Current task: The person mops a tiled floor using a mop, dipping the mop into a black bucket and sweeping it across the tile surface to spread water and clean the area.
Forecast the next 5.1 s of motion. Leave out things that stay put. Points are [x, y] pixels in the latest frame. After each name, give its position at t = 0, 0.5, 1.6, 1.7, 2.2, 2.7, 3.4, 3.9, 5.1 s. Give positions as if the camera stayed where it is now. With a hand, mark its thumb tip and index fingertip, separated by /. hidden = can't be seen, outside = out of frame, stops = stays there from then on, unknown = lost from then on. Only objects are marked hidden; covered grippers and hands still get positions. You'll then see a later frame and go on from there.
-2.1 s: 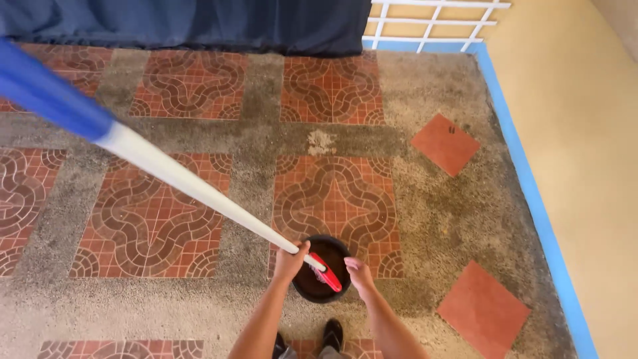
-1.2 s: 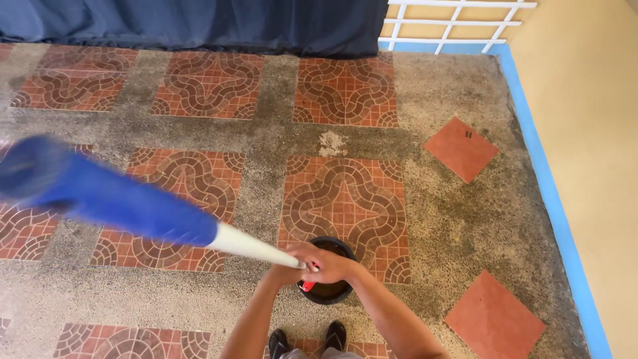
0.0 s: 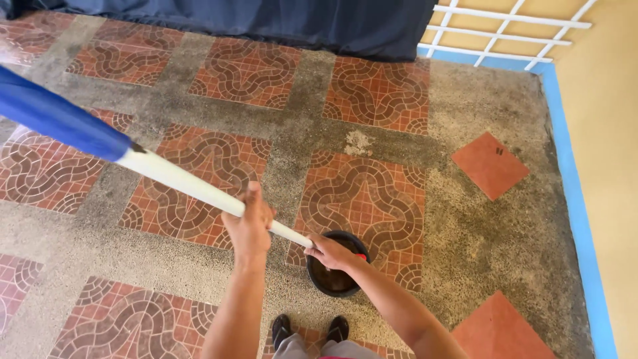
mop with white pole, blue grip and red head: [289, 234] [334, 258] [318, 308] [350, 322] [316, 315] outside outside [342, 341] outside
left hand: [253, 184]/[260, 215] [244, 186]/[246, 206] [267, 295]/[268, 305] [308, 305]/[308, 313] [285, 310]/[287, 321] outside [364, 352]/[367, 356] [302, 322]/[305, 331] outside
right hand: [306, 251]/[307, 247] [354, 275]/[350, 267] [323, 312]/[325, 310] [356, 322]/[357, 322] [316, 313]/[316, 303] outside [390, 354]/[387, 356] [334, 341]/[338, 322] outside

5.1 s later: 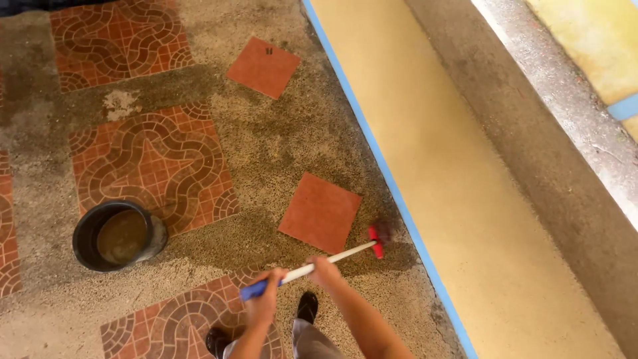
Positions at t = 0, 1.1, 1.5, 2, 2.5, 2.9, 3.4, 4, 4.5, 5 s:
mop with white pole, blue grip and red head: [314, 266] [270, 289] [321, 313] [314, 300] [251, 299] [294, 303] [200, 319] [313, 287] [170, 348] [251, 319]
left hand: [281, 273]/[285, 275] [222, 293]/[227, 292] [291, 301]/[295, 306] [286, 286]/[289, 292] [200, 301]/[207, 302] [253, 299]/[257, 303] [157, 338]/[164, 339] [277, 292]/[282, 295] outside [194, 343]/[202, 352]
right hand: [303, 270]/[305, 272] [262, 290]/[262, 287] [317, 310]/[315, 303] [309, 301]/[305, 293] [243, 307]/[236, 297] [285, 302]/[280, 299] [199, 330]/[183, 325] [307, 288]/[298, 286] outside [246, 326]/[240, 329]

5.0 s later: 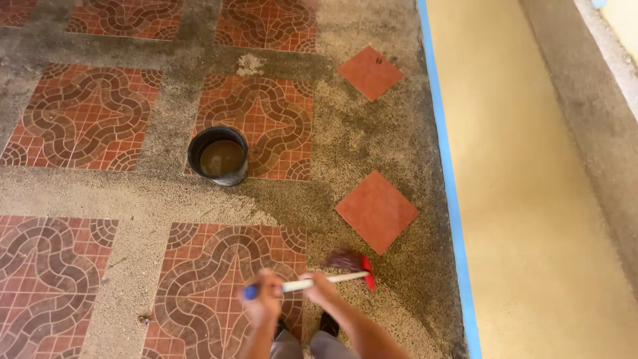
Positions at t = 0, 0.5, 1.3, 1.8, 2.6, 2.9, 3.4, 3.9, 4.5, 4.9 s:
mop with white pole, blue grip and red head: [312, 282] [279, 278] [378, 273] [212, 274] [296, 264] [206, 256] [305, 245] [203, 230] [265, 231] [180, 225]
left hand: [268, 275]/[271, 286] [227, 287]/[236, 297] [344, 267]/[346, 274] [154, 288]/[164, 298] [243, 269]/[248, 270] [143, 266]/[157, 273] [255, 243]/[256, 246] [133, 235]/[147, 245] [207, 230]/[216, 241] [104, 237]/[119, 246]
right hand: [301, 287]/[295, 287] [270, 286]/[259, 277] [369, 274]/[368, 267] [218, 270]/[218, 271] [297, 265]/[295, 268] [206, 263]/[207, 263] [297, 247]/[302, 237] [210, 234]/[210, 233] [271, 227]/[272, 231] [192, 225]/[194, 223]

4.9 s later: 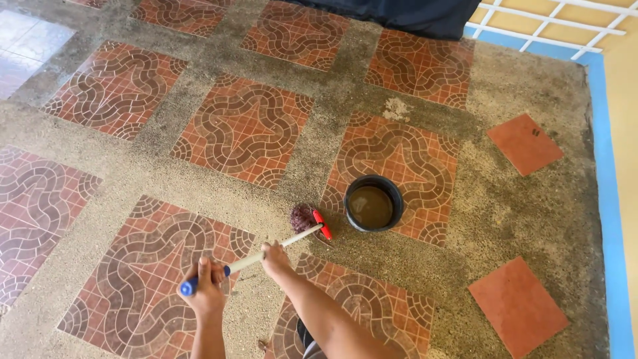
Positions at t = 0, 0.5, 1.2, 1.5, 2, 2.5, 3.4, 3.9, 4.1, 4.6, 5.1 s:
mop with white pole, blue grip and red head: [262, 255] [391, 311] [266, 280] [347, 298] [258, 266] [314, 275] [267, 249] [237, 251] [231, 249] [330, 259] [224, 231]
left hand: [206, 257]/[217, 270] [354, 291]/[357, 300] [224, 283]/[233, 289] [305, 285]/[310, 292] [203, 258]/[212, 268] [267, 257]/[271, 266] [217, 226]/[225, 234] [180, 237]/[191, 247] [174, 241]/[187, 253] [292, 259]/[297, 270] [169, 229]/[180, 243]
right hand: [263, 254]/[265, 252] [384, 308]/[381, 312] [262, 283]/[262, 284] [340, 301]/[339, 303] [257, 272]/[253, 274] [313, 275]/[312, 277] [272, 252]/[271, 255] [243, 254]/[241, 254] [239, 254]/[238, 254] [328, 262]/[326, 261] [229, 237]/[224, 233]

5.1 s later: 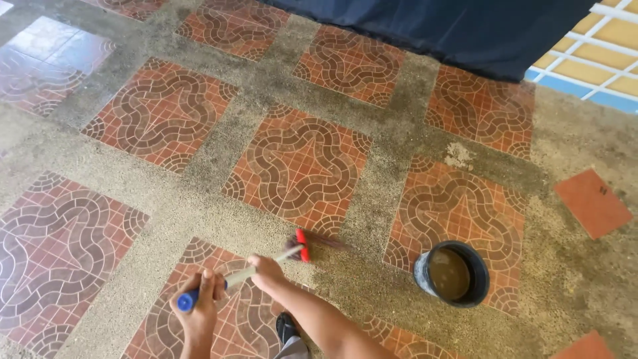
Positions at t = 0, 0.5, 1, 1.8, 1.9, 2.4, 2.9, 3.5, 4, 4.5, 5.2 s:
mop with white pole, blue grip and red head: [255, 269] [353, 296] [242, 259] [239, 281] [219, 276] [303, 280] [354, 299] [362, 230] [433, 192] [432, 216] [385, 225]
black bucket: [453, 273] [453, 273] [453, 273] [453, 273] [453, 273] [453, 273] [453, 273] [453, 273] [453, 273] [443, 272] [397, 313]
left hand: [208, 272]/[218, 288] [307, 284]/[309, 297] [189, 255]/[199, 269] [177, 261]/[186, 272] [153, 259]/[164, 271] [246, 250]/[251, 261] [312, 278]/[317, 288] [377, 252]/[372, 239] [453, 189]/[442, 202] [454, 211]/[442, 212] [392, 228]/[388, 229]
right hand: [256, 272]/[250, 266] [347, 292]/[343, 293] [242, 262]/[241, 262] [238, 283]/[235, 289] [220, 278]/[218, 279] [299, 283]/[297, 285] [348, 297]/[341, 297] [357, 226]/[366, 219] [405, 291]/[419, 281] [410, 297]/[410, 293] [373, 346]/[373, 345]

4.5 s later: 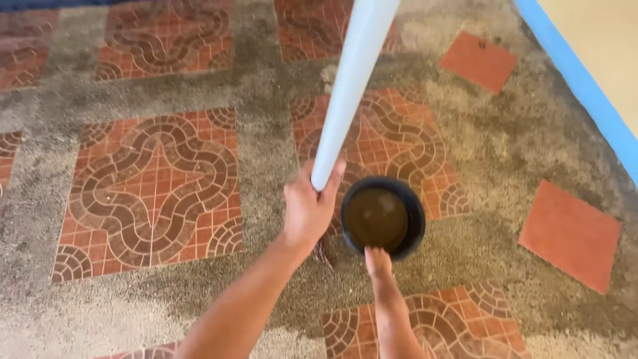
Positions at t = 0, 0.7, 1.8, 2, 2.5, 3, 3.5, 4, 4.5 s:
mop with white pole, blue grip and red head: [319, 183] [286, 211] [319, 208] [362, 189] [366, 219] [347, 231] [303, 208] outside [234, 266]
black bucket: [383, 218] [362, 274] [345, 288] stops
left hand: [339, 166]/[331, 170] [294, 211]/[293, 213] [354, 220]/[337, 231] [407, 194]/[395, 206] [389, 213]/[386, 221] [360, 233]/[358, 233] [295, 210]/[286, 221] unknown
right hand: [368, 251]/[368, 247] [355, 316]/[355, 315] [313, 269]/[306, 259] [345, 255]/[341, 245] [341, 230]/[342, 226] [349, 241]/[347, 234] [320, 231]/[318, 207] [47, 268]/[67, 246] [245, 261]/[252, 257]

